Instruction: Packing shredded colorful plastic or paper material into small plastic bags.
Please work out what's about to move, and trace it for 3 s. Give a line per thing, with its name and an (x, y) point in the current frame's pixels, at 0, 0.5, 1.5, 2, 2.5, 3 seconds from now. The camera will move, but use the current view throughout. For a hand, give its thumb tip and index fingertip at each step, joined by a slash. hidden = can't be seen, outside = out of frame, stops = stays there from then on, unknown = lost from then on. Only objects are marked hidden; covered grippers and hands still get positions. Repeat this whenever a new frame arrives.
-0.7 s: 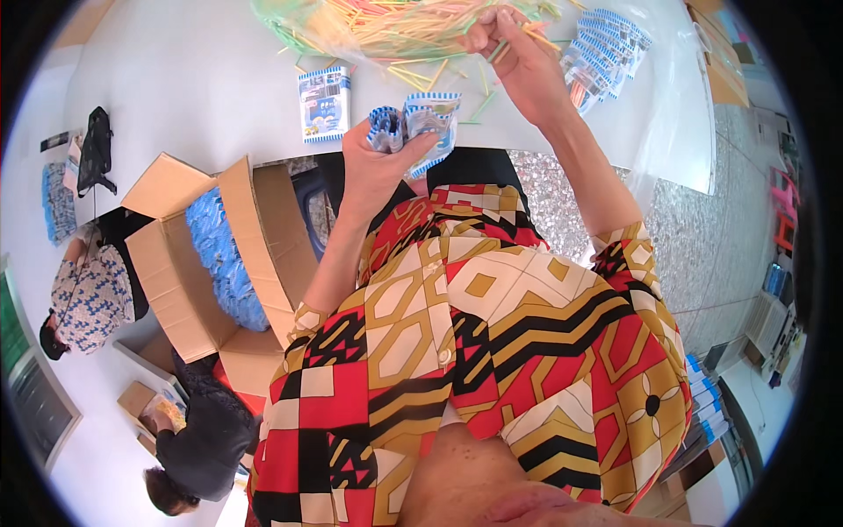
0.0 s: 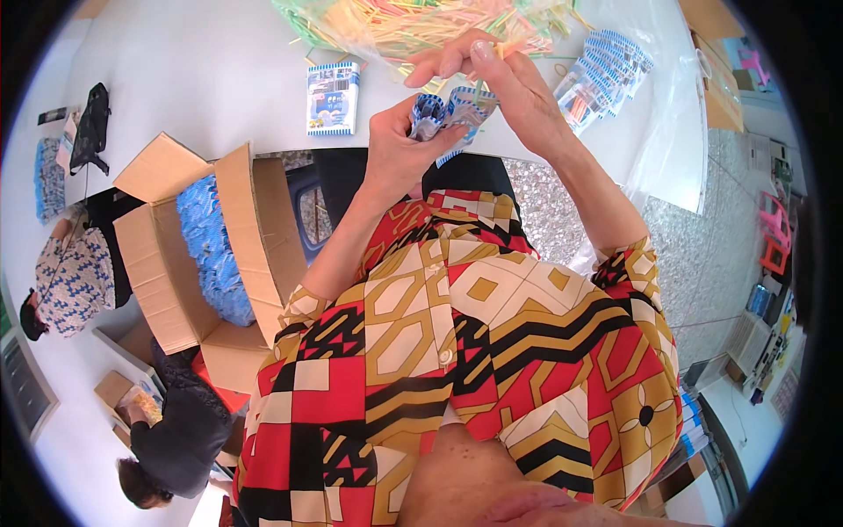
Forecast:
bunch of blue and white plastic bags: (449, 119) (448, 117) (439, 114) (378, 98) (378, 103) (371, 103)
small bundle of colorful plastic strips: (493, 66) (487, 80) (461, 103) hidden hidden hidden
green plastic strip: (469, 128) (469, 128) (469, 128) (469, 128) (487, 91) (480, 77)
left hand: (461, 131)/(452, 118) (463, 131)/(453, 117) (461, 130)/(451, 115) (399, 104)/(383, 80) (398, 112)/(382, 88) (390, 111)/(372, 85)
right hand: (477, 47)/(448, 78) (482, 60)/(441, 80) (469, 95)/(425, 65) (487, 135)/(477, 111) (502, 97)/(507, 90) (503, 83)/(494, 65)

